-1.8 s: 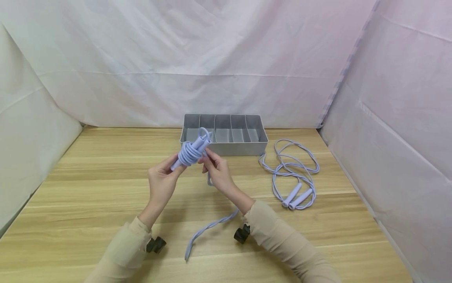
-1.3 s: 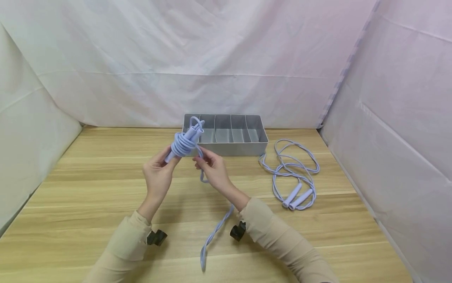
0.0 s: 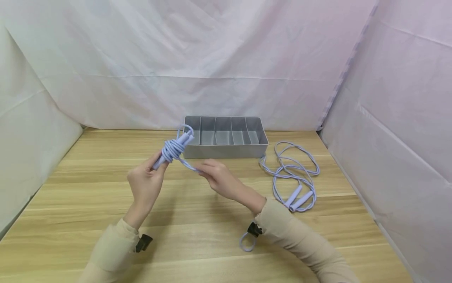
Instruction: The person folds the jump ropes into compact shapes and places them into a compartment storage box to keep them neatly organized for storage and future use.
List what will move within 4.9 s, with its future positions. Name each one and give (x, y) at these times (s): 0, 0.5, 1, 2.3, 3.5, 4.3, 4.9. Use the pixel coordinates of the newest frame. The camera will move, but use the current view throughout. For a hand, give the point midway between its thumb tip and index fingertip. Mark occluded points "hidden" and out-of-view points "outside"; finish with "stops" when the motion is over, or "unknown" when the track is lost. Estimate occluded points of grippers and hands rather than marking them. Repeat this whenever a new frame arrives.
light blue jump rope: (173, 149) (185, 162) (194, 177) (204, 197) (183, 161) stops
left hand: (163, 155) (175, 168) (186, 180) (195, 196) (177, 167) (176, 165) (174, 163)
right hand: (196, 172) (200, 173) (202, 176) (195, 182) (199, 181) (202, 189) (206, 190)

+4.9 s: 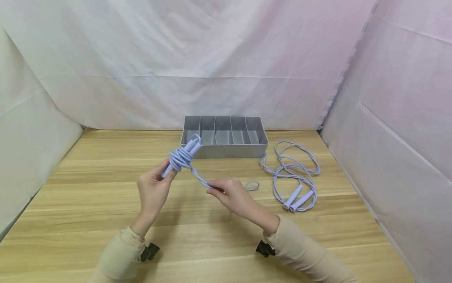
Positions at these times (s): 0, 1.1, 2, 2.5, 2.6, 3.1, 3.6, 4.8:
light blue jump rope: (182, 158) (202, 184) (199, 178) (185, 160) (184, 160) (178, 158) (185, 163) (203, 193)
left hand: (173, 164) (192, 186) (191, 182) (177, 170) (176, 169) (172, 166) (176, 172) (193, 196)
right hand: (205, 190) (205, 174) (202, 162) (202, 172) (203, 174) (205, 183) (212, 183) (206, 181)

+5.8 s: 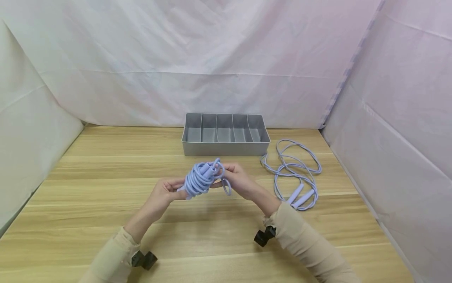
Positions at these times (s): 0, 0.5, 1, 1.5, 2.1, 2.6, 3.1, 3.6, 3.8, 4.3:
left hand: (191, 189) (193, 187) (195, 185) (195, 185) (196, 189) (200, 192) (199, 193) (200, 193) (195, 191) (195, 192)
right hand: (209, 171) (213, 170) (213, 170) (209, 179) (210, 180) (218, 177) (218, 171) (217, 173) (216, 176) (216, 190)

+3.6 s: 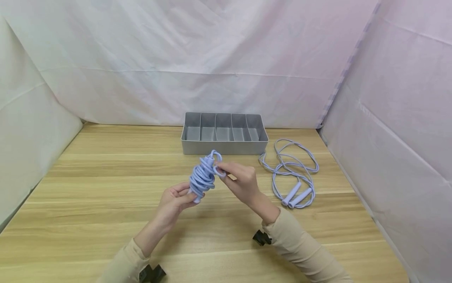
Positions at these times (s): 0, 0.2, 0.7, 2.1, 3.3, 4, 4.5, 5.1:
light blue jump rope: (203, 177) (202, 178) (203, 182) (202, 178) (200, 180) (199, 186) (197, 192) (197, 190)
left hand: (199, 190) (194, 189) (195, 190) (193, 185) (189, 191) (187, 195) stops
right hand: (217, 170) (216, 173) (215, 187) (226, 169) (220, 175) (216, 181) stops

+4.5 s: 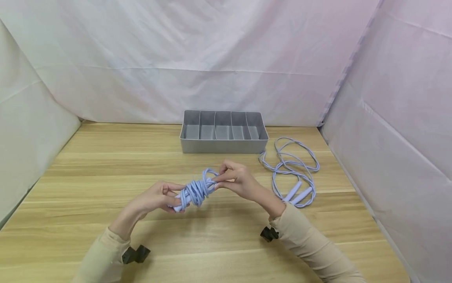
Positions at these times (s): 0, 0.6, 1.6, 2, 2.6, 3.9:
light blue jump rope: (196, 193) (196, 190) (198, 180) (200, 176) (198, 170) (191, 169)
left hand: (184, 197) (184, 194) (189, 188) (191, 185) (191, 180) (186, 179)
right hand: (214, 185) (214, 182) (210, 175) (209, 167) (206, 162) (198, 181)

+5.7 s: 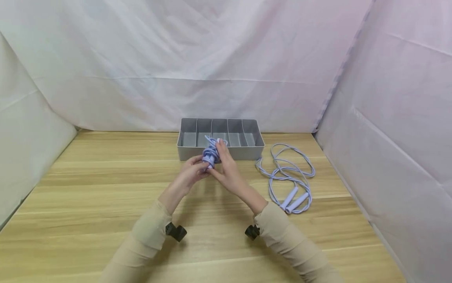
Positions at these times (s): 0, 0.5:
light blue jump rope: (211, 154) (217, 136)
left hand: (206, 161) (214, 142)
right hand: (212, 156) (220, 137)

